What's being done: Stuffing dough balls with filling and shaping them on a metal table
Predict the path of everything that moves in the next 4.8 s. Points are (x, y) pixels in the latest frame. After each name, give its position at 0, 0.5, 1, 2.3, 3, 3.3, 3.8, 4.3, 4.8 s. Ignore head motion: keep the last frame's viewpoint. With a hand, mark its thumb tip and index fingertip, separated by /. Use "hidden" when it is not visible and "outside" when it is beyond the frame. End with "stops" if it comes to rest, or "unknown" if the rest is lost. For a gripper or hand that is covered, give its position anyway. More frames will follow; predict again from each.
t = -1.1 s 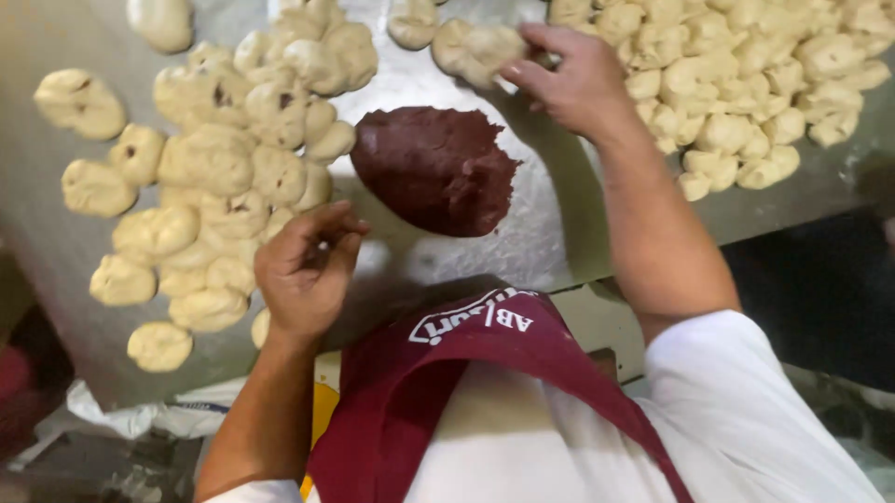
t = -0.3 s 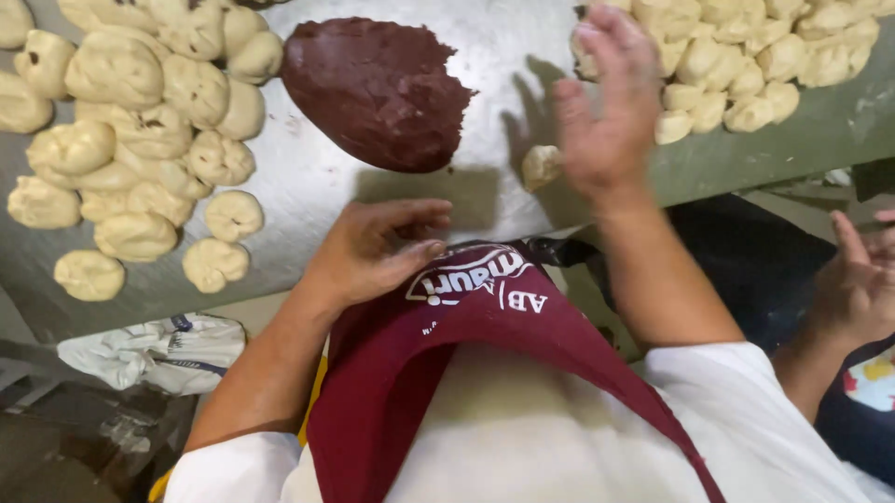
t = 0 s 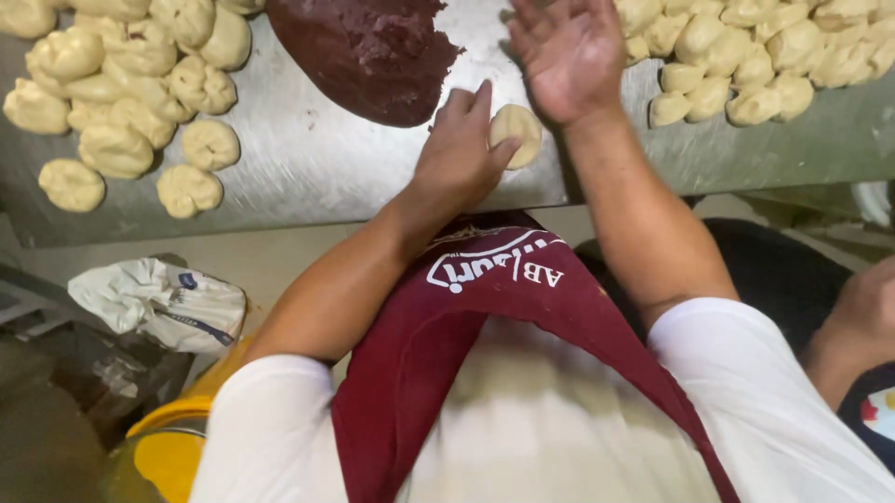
pale dough ball: (515, 136) (419, 209) (411, 154) (458, 160) (510, 175) (506, 174) (499, 178) (491, 183) (290, 127)
left hand: (514, 145)/(498, 105) (420, 225)/(428, 197) (385, 138)/(410, 123) (469, 195)/(459, 153) (532, 193)/(525, 176) (510, 186)/(515, 167) (450, 197)/(458, 163) (471, 183)/(462, 167) (292, 108)/(268, 81)
right hand: outside (443, 58)/(461, 53) (410, 144)/(394, 106) (512, 174)/(487, 123) (536, 179)/(531, 177) (529, 177)/(523, 140) (490, 131)/(474, 109) outside (509, 132)/(519, 113)

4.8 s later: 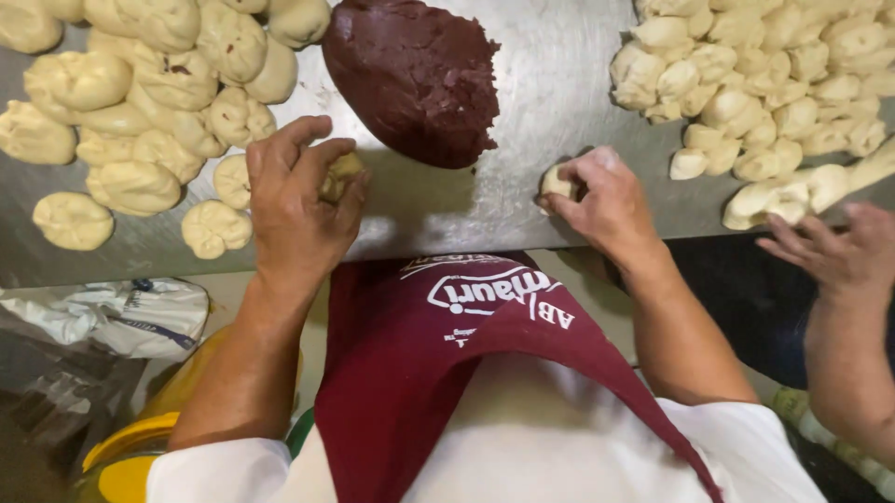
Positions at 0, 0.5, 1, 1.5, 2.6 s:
pale dough ball: (561, 184) (565, 214) (525, 226) (492, 228) (537, 213)
left hand: (366, 172)/(350, 149) (552, 206)/(564, 197) (517, 217)/(520, 231) (478, 203)/(479, 182) (529, 212)/(539, 204)
right hand: (557, 191)/(566, 172) (545, 116)/(543, 81) (498, 56)/(495, 56) (511, 213)/(485, 193) (546, 210)/(558, 174)

